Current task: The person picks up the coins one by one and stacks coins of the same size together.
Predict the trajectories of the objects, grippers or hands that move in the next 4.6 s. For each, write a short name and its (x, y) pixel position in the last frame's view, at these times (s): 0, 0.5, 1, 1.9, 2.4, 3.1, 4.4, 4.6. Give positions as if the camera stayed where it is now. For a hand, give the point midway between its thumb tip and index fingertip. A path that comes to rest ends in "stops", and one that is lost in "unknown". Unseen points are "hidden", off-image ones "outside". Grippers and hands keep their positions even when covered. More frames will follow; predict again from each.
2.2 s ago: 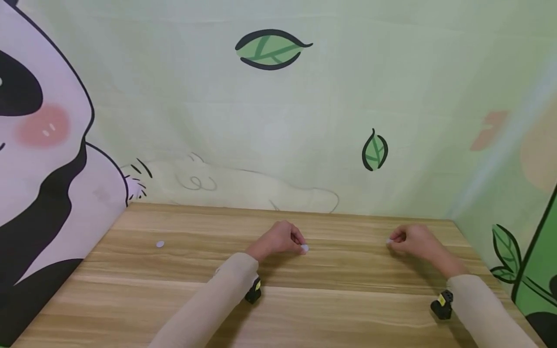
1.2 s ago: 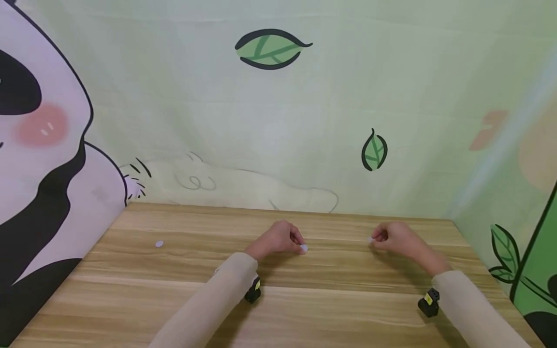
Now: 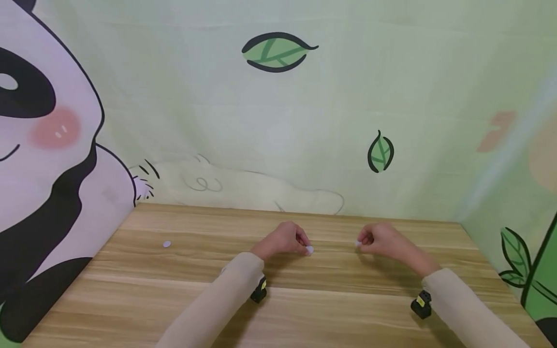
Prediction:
small silver coin: (359, 244) (347, 247) (337, 250) (323, 252) stops
left hand: (304, 244) (304, 244) (304, 244) (305, 244) (304, 245) (255, 215) (173, 232) (172, 236)
right hand: (350, 240) (341, 242) (330, 245) (318, 247) stops

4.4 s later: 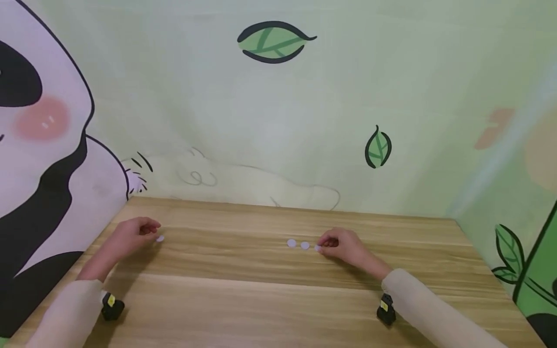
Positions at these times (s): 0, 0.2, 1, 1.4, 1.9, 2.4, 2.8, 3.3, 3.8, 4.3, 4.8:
small silver coin: (160, 238) (160, 238) (162, 238) (162, 239) (162, 239) (162, 239) (162, 238) (163, 239) (168, 238) (181, 237) (199, 234)
left hand: (167, 227) (166, 231) (170, 234) (170, 234) (170, 234) (170, 235) (170, 235) (170, 235) (175, 234) (188, 232) (202, 230)

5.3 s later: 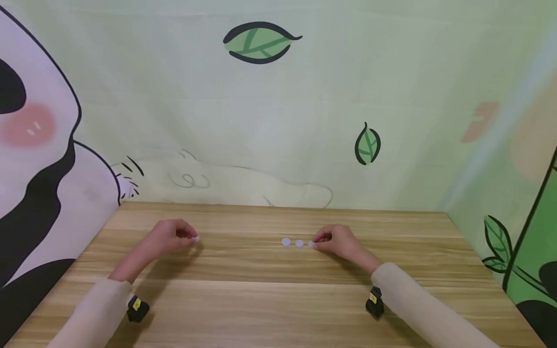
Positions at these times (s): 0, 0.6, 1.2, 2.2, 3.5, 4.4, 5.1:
small silver coin: (197, 239) (201, 239) (207, 238) (223, 238) (244, 235) (274, 241) (296, 240)
left hand: (201, 234) (205, 234) (211, 233) (226, 234) (245, 233) (271, 239) (291, 236)

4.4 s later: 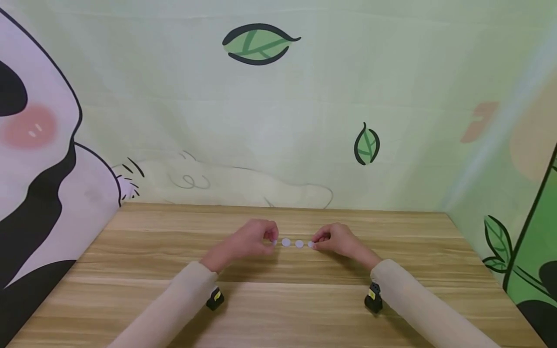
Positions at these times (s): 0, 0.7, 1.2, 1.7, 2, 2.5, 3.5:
small silver coin: (274, 242) (296, 240) (308, 241) (310, 242) (312, 243) (311, 244) hidden
left hand: (271, 239) (291, 237) (303, 237) stops

